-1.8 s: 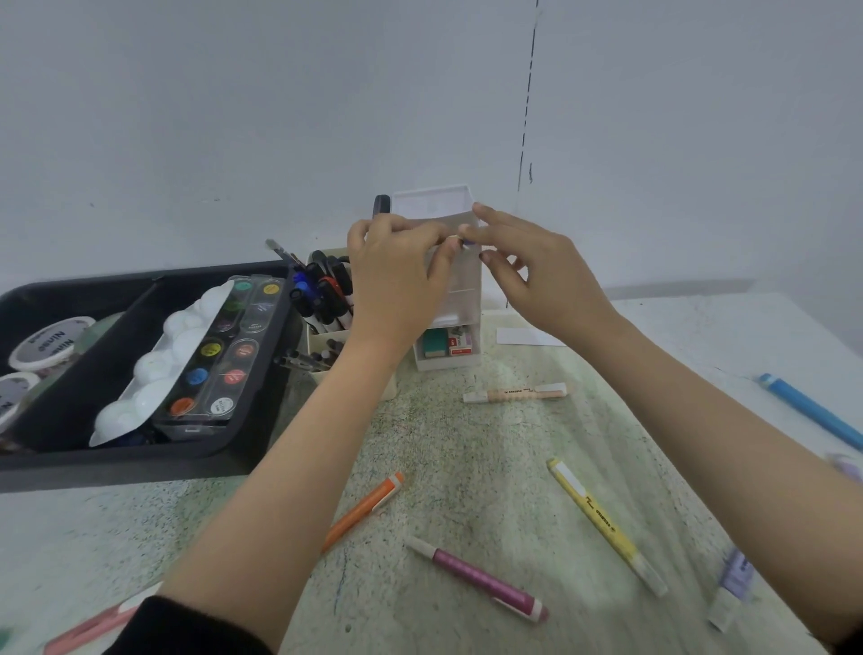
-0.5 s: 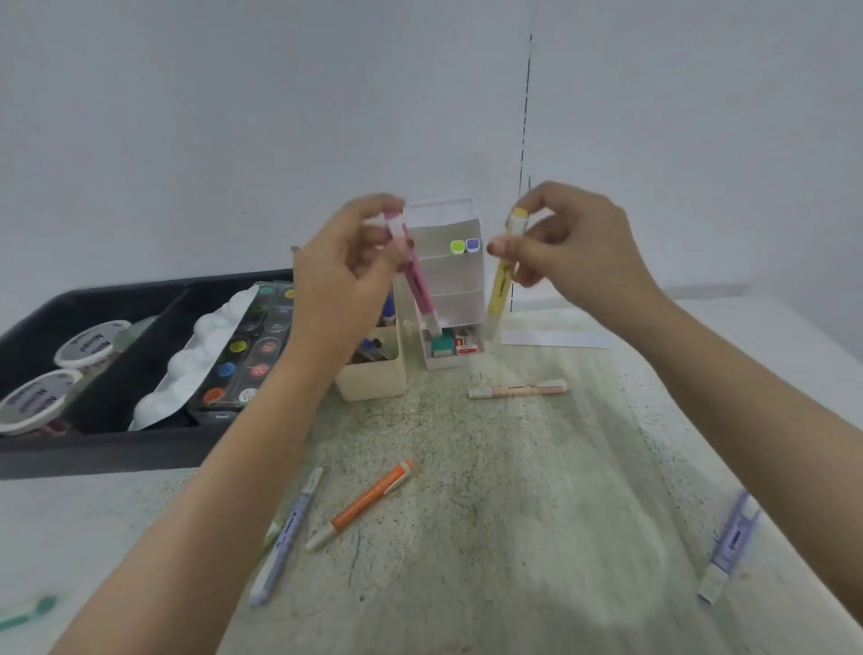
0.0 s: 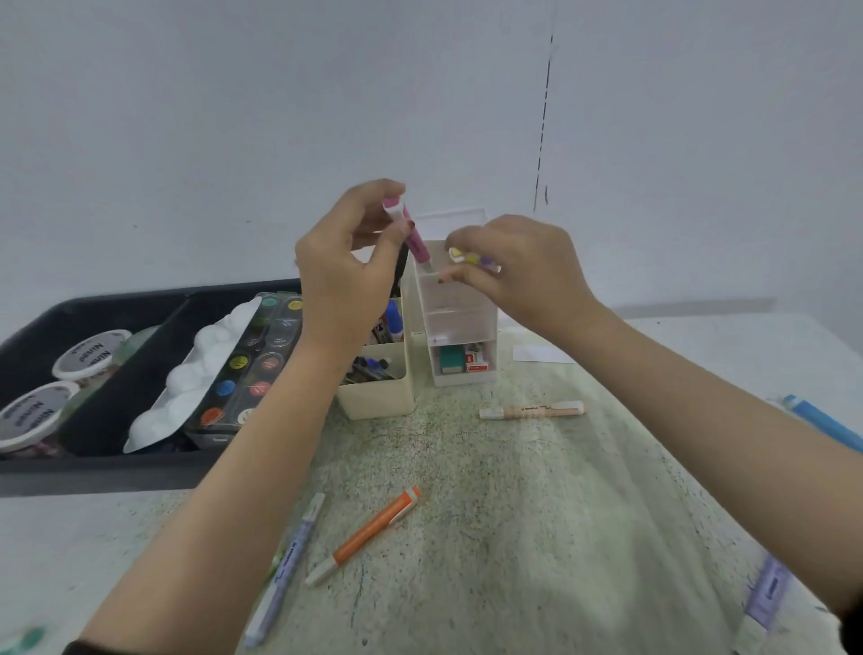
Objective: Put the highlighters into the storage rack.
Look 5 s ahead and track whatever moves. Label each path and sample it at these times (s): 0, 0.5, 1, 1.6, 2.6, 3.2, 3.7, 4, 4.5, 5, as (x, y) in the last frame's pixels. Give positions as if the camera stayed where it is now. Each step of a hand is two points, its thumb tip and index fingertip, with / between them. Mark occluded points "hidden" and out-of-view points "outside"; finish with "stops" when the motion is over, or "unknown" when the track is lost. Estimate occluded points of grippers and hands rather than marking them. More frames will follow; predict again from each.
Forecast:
magenta highlighter: (413, 238) (421, 247) (433, 265) (436, 266) stops
blue highlighter: (828, 424) (828, 424) (828, 424) (828, 424) outside outside (818, 394) (644, 368) (507, 292) (488, 302)
purple highlighter: (766, 597) (766, 597) (766, 597) (766, 597) (766, 597) (761, 549) (628, 432) (490, 333) (439, 278) (448, 281)
left hand: (400, 214)/(397, 186) (416, 235)/(419, 211) (433, 268)/(436, 251) (443, 273)/(430, 264) (675, 492)/(669, 464) (758, 552)/(737, 538) (624, 447)/(630, 447) (494, 333)/(492, 294) (431, 278)/(435, 224) (444, 280)/(448, 228)
right hand: (439, 266)/(454, 253) (440, 276)/(459, 264) (448, 282)/(452, 262) (459, 274)/(453, 255) outside (833, 443)/(845, 391) (740, 361)/(744, 369) (610, 325)/(609, 291) (498, 295)/(500, 284) (495, 300)/(498, 296)

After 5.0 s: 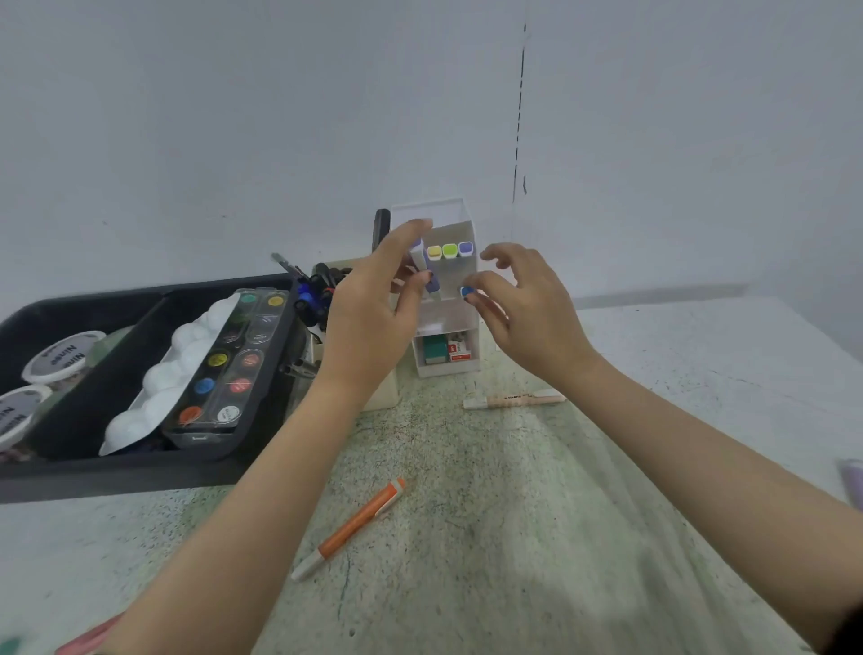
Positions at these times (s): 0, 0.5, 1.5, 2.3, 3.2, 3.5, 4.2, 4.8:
purple highlighter: (426, 270) (449, 280) (455, 291) stops
peach highlighter: (514, 400) (514, 400) (514, 400) (540, 398) (435, 319) (389, 286) (387, 273) (422, 294)
lilac highlighter: (855, 483) (855, 483) (855, 483) hidden (529, 353) (463, 273) (432, 288) (439, 292)
left hand: (422, 269)/(424, 217) (439, 279)/(453, 254) (454, 286)/(455, 278) (533, 408)/(538, 373) (419, 300)/(415, 254) (381, 281)/(360, 225) (377, 270)/(357, 218) (420, 297)/(424, 285)
right hand: (475, 289)/(478, 286) (472, 288)/(463, 285) (476, 289)/(463, 283) (853, 501)/outside (544, 326)/(543, 298) (465, 274)/(455, 256) (447, 296)/(436, 287) (461, 302)/(449, 277)

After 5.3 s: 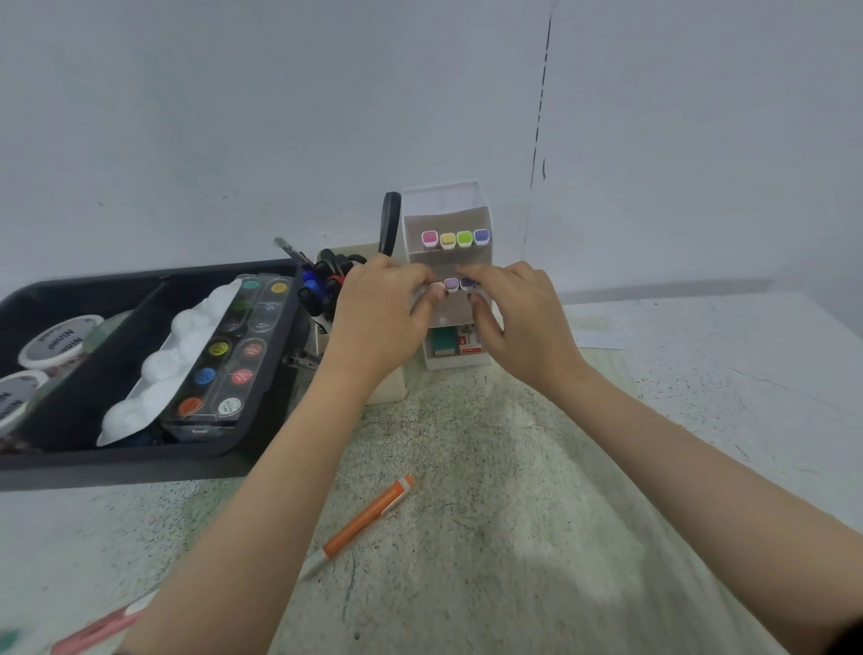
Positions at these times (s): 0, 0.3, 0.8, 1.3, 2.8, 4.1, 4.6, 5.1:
orange highlighter: (359, 525) (359, 525) (359, 525) (359, 534) (482, 326) stops
coral red highlighter: (105, 625) (105, 625) (105, 625) (150, 615) (444, 321) (467, 321) stops
lime green highlighter: outside outside outside outside outside outside outside (72, 651)
left hand: (437, 280)/(429, 275) (419, 299)/(420, 306) (355, 385)/(370, 366) (164, 607)/(185, 575) (442, 328)/(443, 308) (456, 338)/(467, 303) (207, 589)/(215, 562) (178, 585)/(179, 564)
right hand: (478, 294)/(461, 271) (482, 294)/(459, 280) (454, 383)/(435, 367) (398, 512)/(385, 502) (481, 331)/(481, 320) (493, 338)/(480, 299) (316, 510)/(314, 488) (306, 544)/(279, 555)

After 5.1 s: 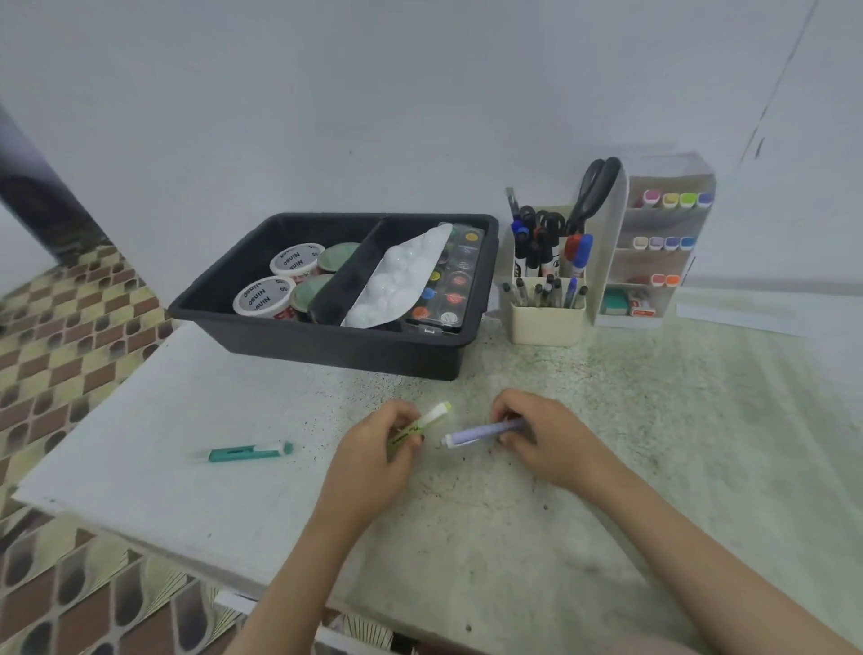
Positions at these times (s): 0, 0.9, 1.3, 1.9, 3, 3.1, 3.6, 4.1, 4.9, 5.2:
lime green highlighter: (411, 428) (596, 282) (601, 269) (628, 249) hidden hidden (624, 274) (624, 272) (633, 274) (631, 277)
periwinkle highlighter: (488, 431) (659, 263) (635, 270) hidden (643, 276) stops
left hand: (416, 433)/(425, 415) (592, 298)/(603, 254) (593, 267)/(596, 243) (622, 259)/(621, 253) (612, 258)/(623, 258) (610, 258)/(624, 255) (616, 251)/(591, 263) (588, 259)/(602, 265) (595, 262)/(619, 248) (597, 253)/(617, 244)
right hand: (501, 432)/(492, 429) (679, 263)/(685, 236) (651, 277)/(641, 271) (640, 280)/(633, 273) (673, 286)/(661, 269) (670, 286)/(660, 269) (621, 283)/(713, 240) (613, 272)/(704, 225) (622, 276)/(709, 222) (621, 282)/(705, 228)

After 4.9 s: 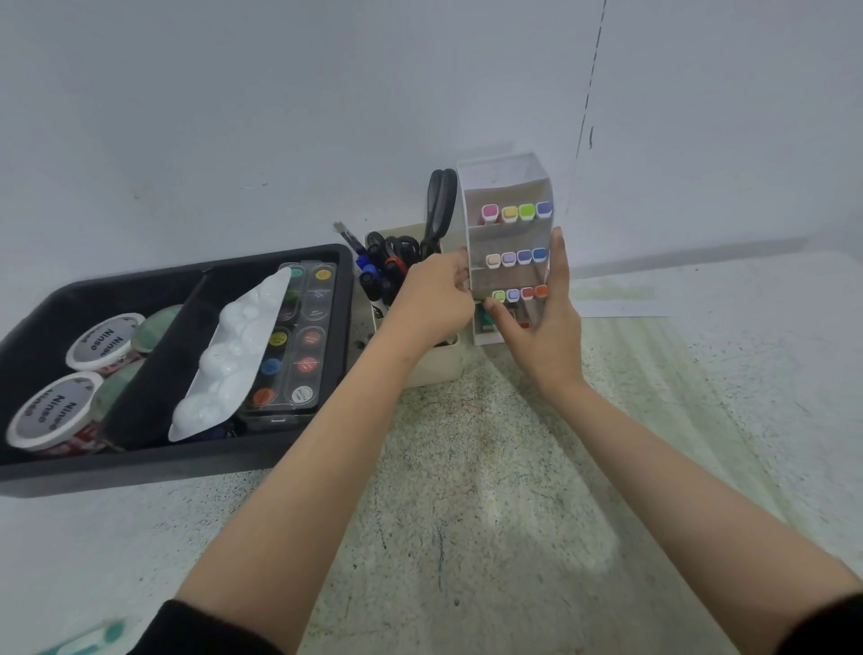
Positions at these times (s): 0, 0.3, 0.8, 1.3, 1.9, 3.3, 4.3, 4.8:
teal highlighter: (81, 643) (81, 643) (81, 643) (81, 643) (182, 586) (488, 287) (475, 294) (478, 301)
left hand: (456, 290)/(479, 268) (454, 283)/(474, 268) (257, 493)/(277, 461) outside outside/(106, 638) (457, 490)/(453, 445) (459, 491)/(455, 448) (453, 261)/(461, 218)
right hand: (489, 299)/(559, 230) (489, 306)/(557, 235) (427, 456)/(428, 424) (116, 654)/(123, 609) (186, 564)/(172, 571) (498, 302)/(488, 292) (475, 301)/(476, 285) (484, 301)/(476, 291)

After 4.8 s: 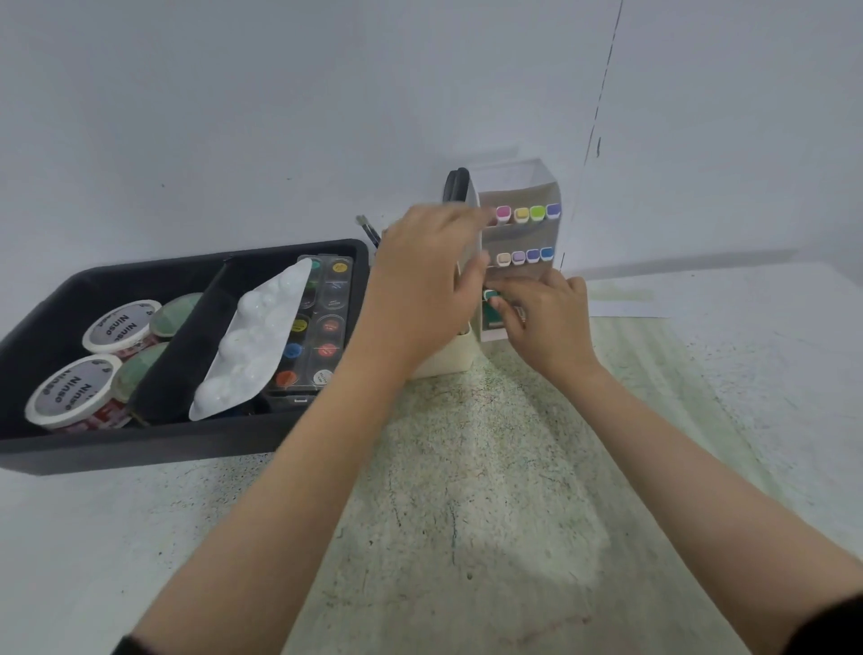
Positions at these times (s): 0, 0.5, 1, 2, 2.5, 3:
translucent white ruler: (623, 308) (623, 308) (623, 308) (608, 314) (583, 272) (447, 264)
left hand: (475, 251)/(483, 213) (489, 215)/(488, 176) (487, 210)/(491, 171) (456, 235)/(464, 191) (374, 319)/(374, 295) (398, 348)/(390, 305)
right hand: (496, 294)/(487, 285) (489, 283)/(489, 283) (510, 287)/(505, 282) (646, 314)/(639, 311) (619, 251)/(606, 233) (458, 236)/(446, 217)

